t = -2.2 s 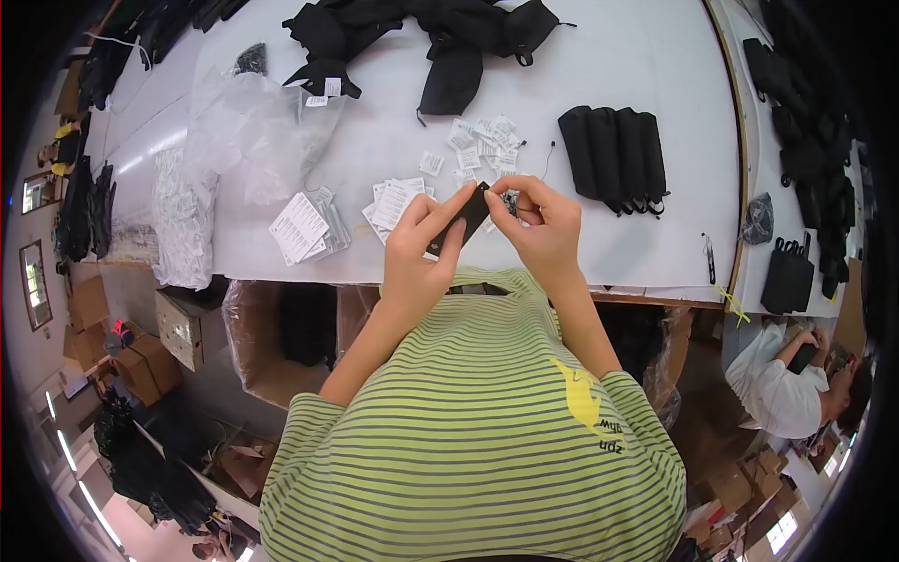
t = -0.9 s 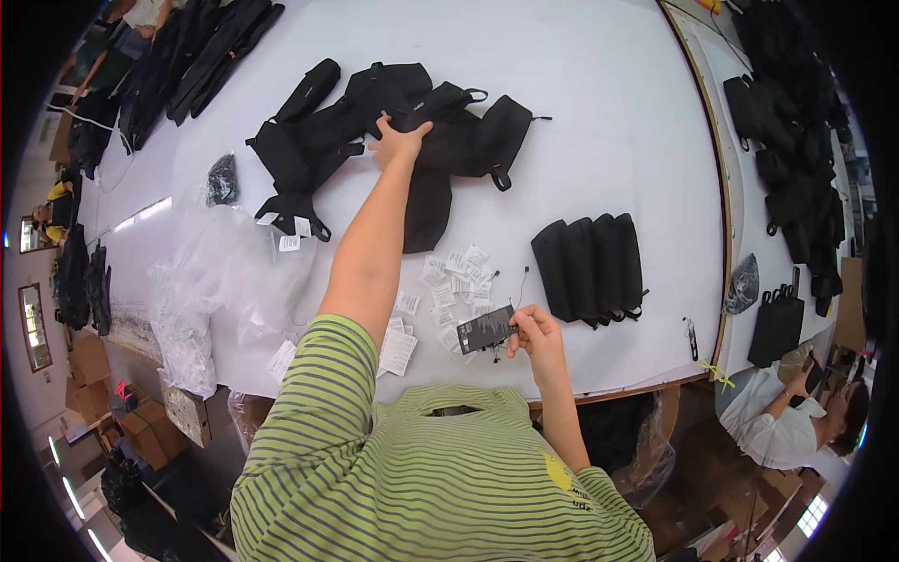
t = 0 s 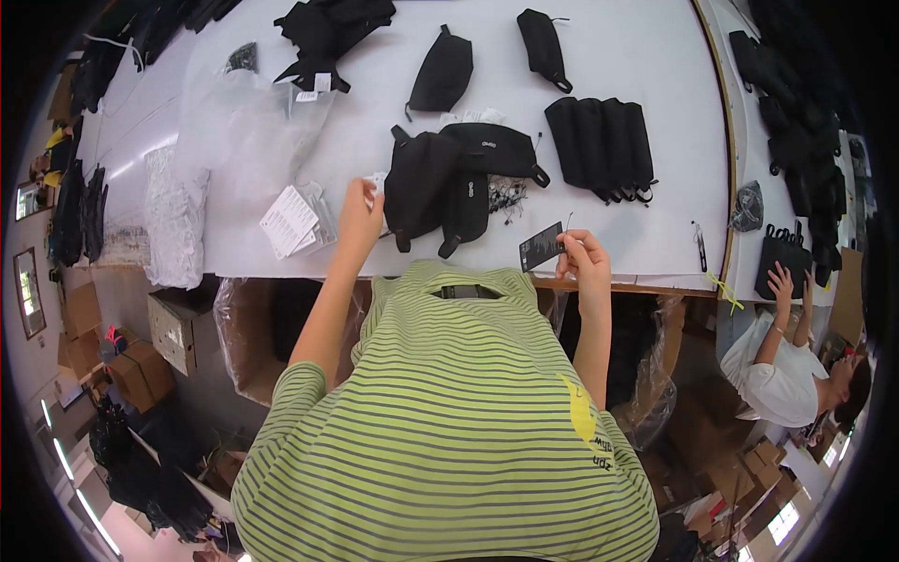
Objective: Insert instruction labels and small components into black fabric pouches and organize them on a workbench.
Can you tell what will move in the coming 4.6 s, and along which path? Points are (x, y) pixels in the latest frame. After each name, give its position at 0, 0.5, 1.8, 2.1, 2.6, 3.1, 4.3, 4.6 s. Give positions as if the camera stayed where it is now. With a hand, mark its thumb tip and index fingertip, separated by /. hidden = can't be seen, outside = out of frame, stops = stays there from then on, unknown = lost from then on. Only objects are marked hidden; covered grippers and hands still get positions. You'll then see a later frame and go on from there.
black hang tag with white label and string: (541, 246) hidden (452, 235) (434, 226) (427, 219) (429, 215) (474, 281) (531, 285)
black fabric zip pouch: (421, 183) (426, 175) (420, 189) (417, 189) (419, 188) (420, 185) (443, 294) (449, 291)
left hand: (387, 199)/(377, 188) (409, 240)/(408, 233) (412, 247)/(415, 241) (408, 249)/(410, 244) (414, 245)/(415, 245) (420, 243)/(414, 245) (418, 298)/(424, 279) (415, 304)/(411, 289)
right hand: (569, 235)/(560, 239) (421, 239)/(422, 233) (429, 262)/(437, 249) (430, 246)/(439, 231) (427, 233)/(427, 230) (430, 234)/(428, 231) (550, 316)/(525, 307) (583, 297)/(573, 310)

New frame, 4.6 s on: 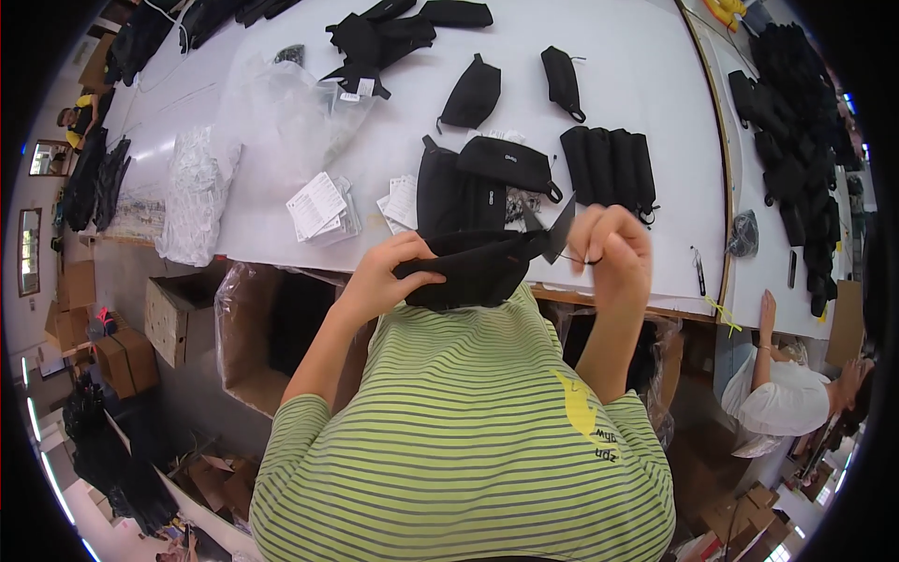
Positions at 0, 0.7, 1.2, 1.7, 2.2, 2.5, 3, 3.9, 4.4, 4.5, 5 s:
black hang tag with white label and string: (559, 232) hidden hidden hidden (550, 300) (554, 310) (631, 243) (502, 227) hidden hidden hidden
black fabric zip pouch: (471, 268) (462, 321) (458, 322) (454, 321) (460, 295) (467, 297) (466, 281) (501, 276) (499, 269) (499, 265) (546, 222)
left hand: (435, 282)/(434, 266) (443, 340)/(460, 329) (437, 336)/(452, 325) (439, 340)/(449, 331) (428, 317)/(429, 301) (438, 318)/(454, 304) (446, 296)/(449, 289) (472, 287)/(475, 272) (498, 178)/(497, 188) (491, 137)/(489, 135) (509, 123)/(504, 116)
right hand: (605, 240)/(596, 257) (484, 332)/(482, 323) (479, 330)/(478, 323) (478, 340)/(484, 336) (539, 325)/(528, 280) (556, 315)/(552, 307) (629, 240)/(633, 242) (508, 248)/(531, 251) (522, 293)/(549, 284) (525, 293)/(549, 284) (565, 262)/(579, 256)

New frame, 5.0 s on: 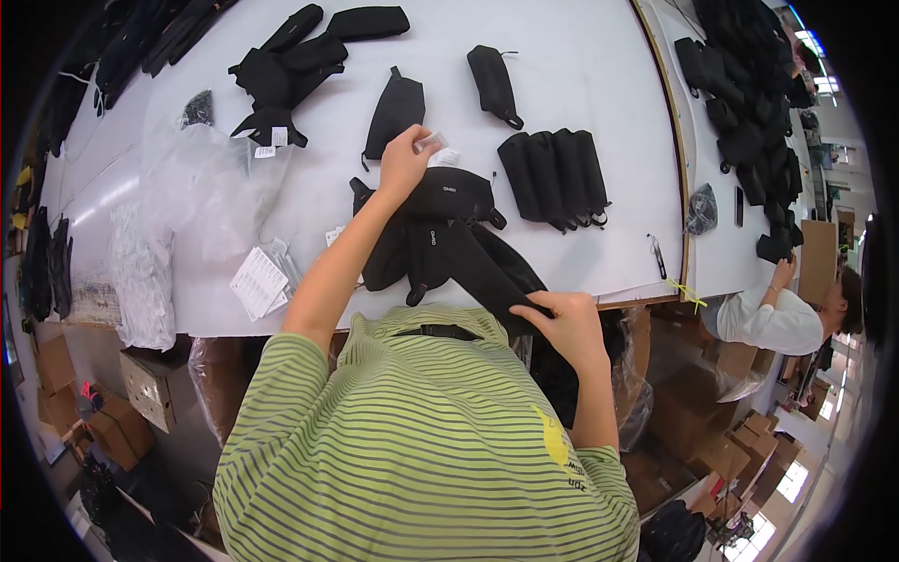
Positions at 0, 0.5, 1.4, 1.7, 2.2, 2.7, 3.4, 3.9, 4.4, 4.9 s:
black fabric zip pouch: (492, 270) (441, 239) (471, 274) (471, 282) (429, 250) (442, 267) (454, 306) (434, 324) (444, 331) (571, 215)
small white desiccant packet: (431, 142) (365, 197) hidden hidden hidden hidden hidden hidden hidden hidden
left hand: (437, 148)/(431, 141) (413, 233)/(360, 182) (474, 289)/(472, 259) (478, 285)/(473, 255) (434, 253)/(430, 229) (453, 280)/(445, 257) (432, 334)/(440, 291) (383, 348)/(394, 291) (396, 315)/(400, 295) (406, 253)/(405, 236)
right hand: (517, 311)/(531, 299) (477, 279)/(490, 263) (529, 235)/(512, 217) (525, 221)/(531, 215) (487, 332)/(477, 287) (546, 163)/(571, 128) (473, 336)/(461, 310) (482, 342)/(466, 319) (494, 305)/(483, 292) (591, 215)/(594, 193)

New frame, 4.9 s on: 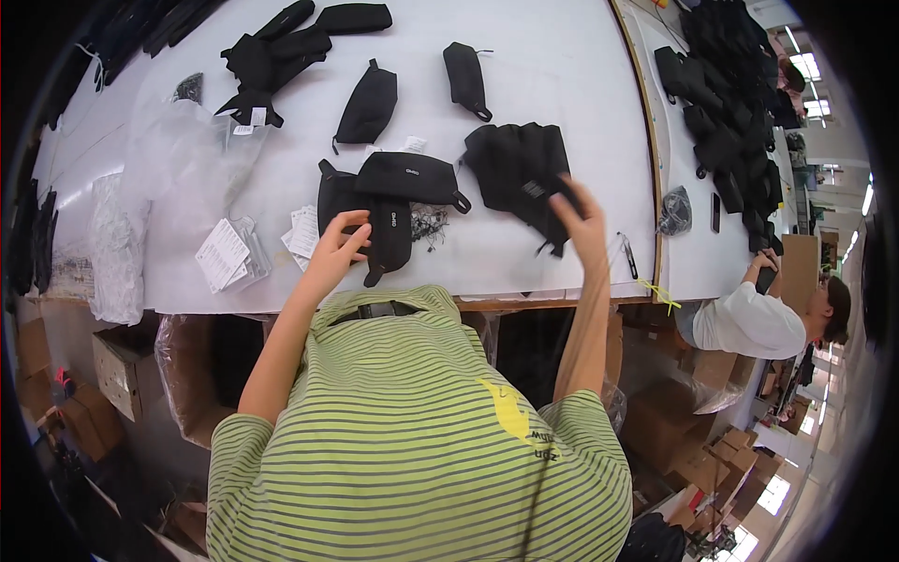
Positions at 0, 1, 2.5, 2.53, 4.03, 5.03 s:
black fabric zip pouch: (534, 200) (575, 177) stops
black hang tag with white label and string: hidden hidden (314, 246) (312, 246) (370, 277) (412, 304)
left hand: (366, 226)/(368, 213) (308, 235)/(285, 227) (305, 253)/(293, 233) (304, 255)/(292, 234) (374, 282)/(373, 250) (379, 282)/(369, 270)
right hand: (554, 198)/(558, 179) (440, 237)/(448, 235) (450, 241)/(452, 237) (449, 241)/(453, 237) (383, 258)/(386, 243) (429, 297)/(424, 300)

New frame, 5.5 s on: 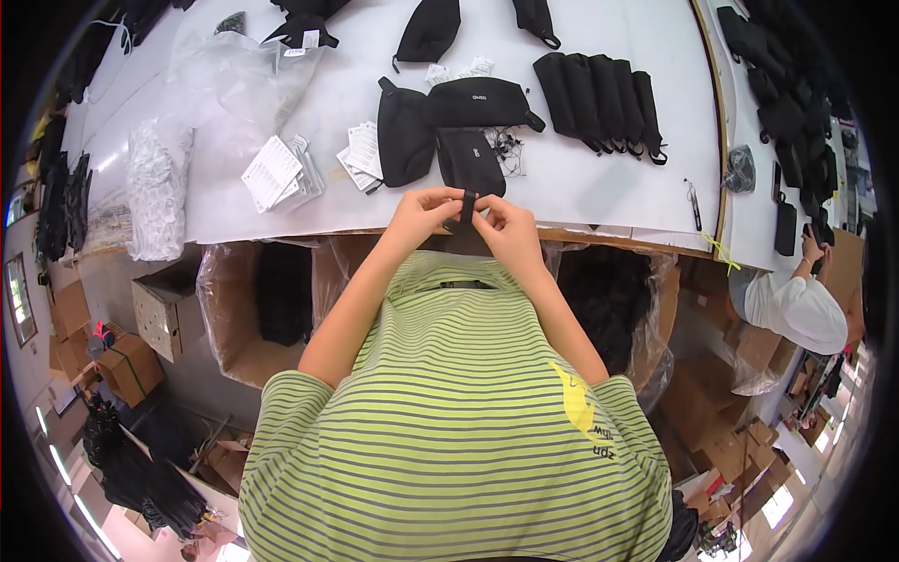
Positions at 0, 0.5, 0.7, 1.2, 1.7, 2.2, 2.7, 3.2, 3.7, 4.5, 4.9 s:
black fabric zip pouch: (471, 163) (461, 164) (451, 168) (455, 228) (464, 225) (464, 211) (492, 221) (495, 237) (484, 261) (466, 263) (463, 275)
black hang tag with white label and string: (468, 239) (452, 220) (474, 220) (483, 237) (472, 201) (503, 248) (534, 264) hidden hidden hidden hidden
left hand: (462, 205)/(465, 201) (433, 177)/(431, 178) (445, 178)/(445, 177) (469, 196)/(468, 196) (473, 198)/(470, 199) (522, 298)/(514, 287) (477, 246)/(480, 231) (453, 242)/(470, 223) (443, 266)/(457, 245) (431, 259)/(444, 239) (443, 271)/(450, 252)
right hand: (472, 214)/(475, 212) (488, 195)/(492, 187) (505, 187)/(509, 182) (491, 182)/(495, 172) (486, 192)/(492, 188) (462, 216)/(473, 201) (504, 225)/(510, 218) (507, 227)/(514, 211) (490, 226)/(490, 213) (479, 218)/(483, 208) (448, 213)/(440, 207)

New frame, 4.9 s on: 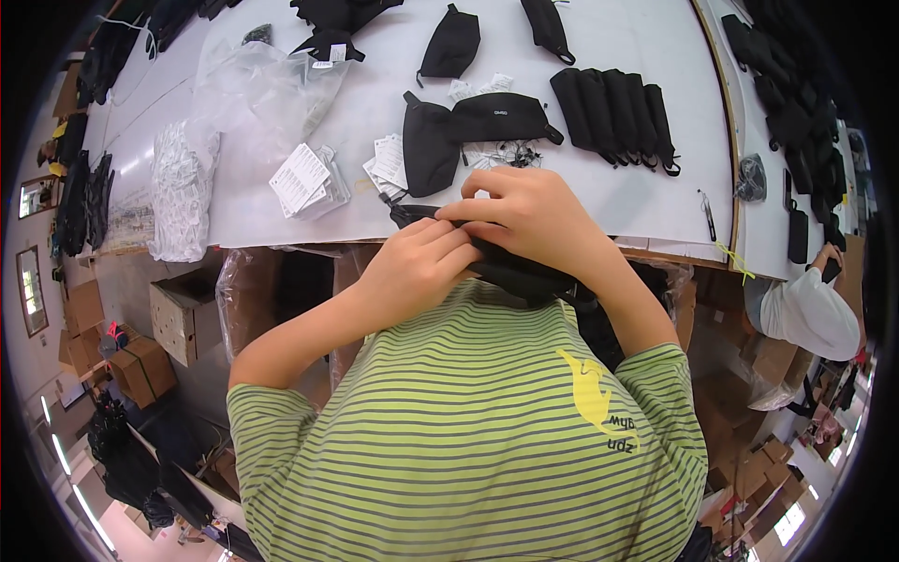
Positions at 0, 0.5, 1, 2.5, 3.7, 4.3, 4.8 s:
black fabric zip pouch: (492, 257) (475, 266) (465, 265) (455, 277) (440, 277) (463, 268) (443, 225)
left hand: (467, 273)/(475, 254) (454, 286)/(454, 266) (445, 295)/(457, 279) (426, 300)/(435, 284) (411, 290)/(416, 278) (425, 280)/(425, 259) (419, 231)/(402, 215)
right hand: (473, 216)/(466, 210) (470, 232)/(479, 220) (471, 236)/(476, 226) (480, 274)/(473, 264) (459, 285)/(458, 274) (502, 246)/(469, 211) (588, 233)/(590, 204)

